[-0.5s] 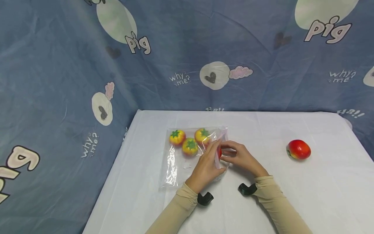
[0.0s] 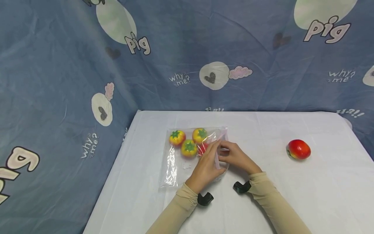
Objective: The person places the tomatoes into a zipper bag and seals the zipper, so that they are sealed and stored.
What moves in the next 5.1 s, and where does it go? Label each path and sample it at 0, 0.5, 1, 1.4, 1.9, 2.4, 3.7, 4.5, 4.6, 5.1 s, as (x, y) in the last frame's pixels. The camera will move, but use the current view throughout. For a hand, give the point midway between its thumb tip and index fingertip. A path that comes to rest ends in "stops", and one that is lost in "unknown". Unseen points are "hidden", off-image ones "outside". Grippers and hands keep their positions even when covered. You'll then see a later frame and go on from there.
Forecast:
right hand: (209, 152) (208, 152) (207, 152) (207, 152) (207, 152) (208, 151) (237, 146) (272, 140) (277, 140) (288, 143)

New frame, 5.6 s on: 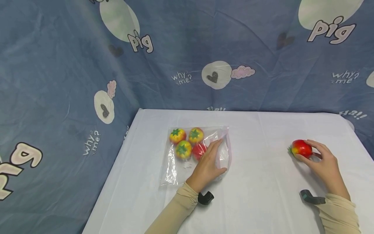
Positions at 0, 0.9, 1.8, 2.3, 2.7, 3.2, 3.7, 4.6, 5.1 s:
red tomato: (301, 150) (295, 149) (279, 150) (270, 151) (263, 152) (254, 151) (244, 151) (227, 151) (221, 153)
right hand: (294, 146) (288, 146) (273, 149) (265, 150) (259, 151) (250, 151) (240, 150) (221, 151) (224, 150)

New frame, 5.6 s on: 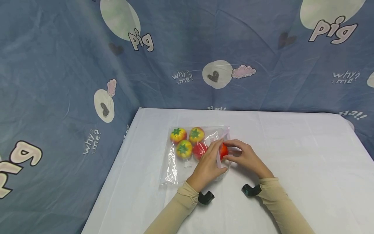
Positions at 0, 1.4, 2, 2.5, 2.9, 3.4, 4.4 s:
red tomato: (221, 151) (209, 146) (207, 146) (207, 147) (207, 147) (207, 147) (210, 149)
right hand: (218, 151) (211, 147) (210, 147) (210, 147) (210, 147) (209, 147) (213, 147)

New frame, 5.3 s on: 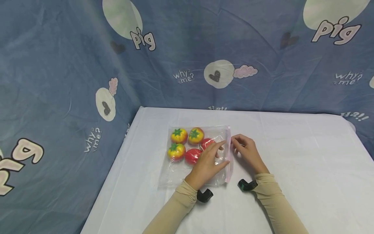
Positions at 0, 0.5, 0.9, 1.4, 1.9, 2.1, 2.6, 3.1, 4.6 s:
clear zipper bag: (196, 156) (197, 156) (197, 156) (197, 156) (197, 156) (198, 156) (197, 156) (198, 156) (210, 168)
red tomato: (194, 157) (194, 157) (194, 157) (194, 157) (194, 157) (194, 157) (194, 157) (194, 157) (219, 181)
red tomato: (209, 146) (209, 146) (209, 146) (209, 146) (209, 146) (209, 146) (209, 146) (209, 146) (214, 152)
yellow-red tomato with green top: (176, 152) (176, 152) (176, 152) (176, 152) (176, 152) (176, 152) (176, 152) (176, 152) (190, 179)
yellow-red tomato with green top: (196, 136) (196, 136) (196, 136) (196, 136) (196, 136) (196, 136) (196, 136) (196, 136) (196, 154)
yellow-red tomato with green top: (179, 136) (179, 136) (179, 136) (179, 136) (179, 136) (179, 136) (179, 136) (179, 136) (181, 162)
left hand: (221, 151) (216, 145) (215, 131) (219, 120) (223, 124) (223, 126) (223, 127) (222, 127) (204, 120)
right hand: (225, 140) (228, 137) (228, 132) (225, 131) (224, 135) (224, 138) (224, 151) (226, 179) (250, 168)

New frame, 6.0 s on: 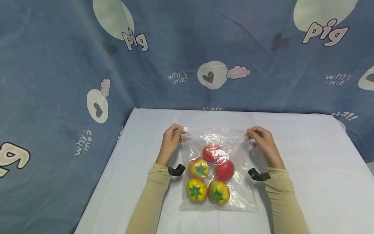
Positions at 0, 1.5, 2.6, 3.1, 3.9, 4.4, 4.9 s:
right hand: (241, 131) (250, 126) (250, 126) (257, 120) (198, 122) (187, 122) (183, 128)

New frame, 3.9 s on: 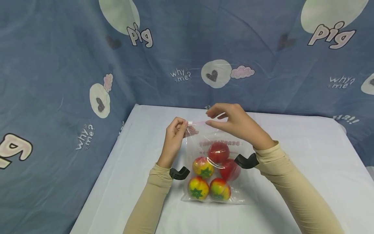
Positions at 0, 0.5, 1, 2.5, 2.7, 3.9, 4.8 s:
right hand: (201, 120) (190, 120) (186, 125) (192, 127) (194, 127) (196, 128) (201, 129)

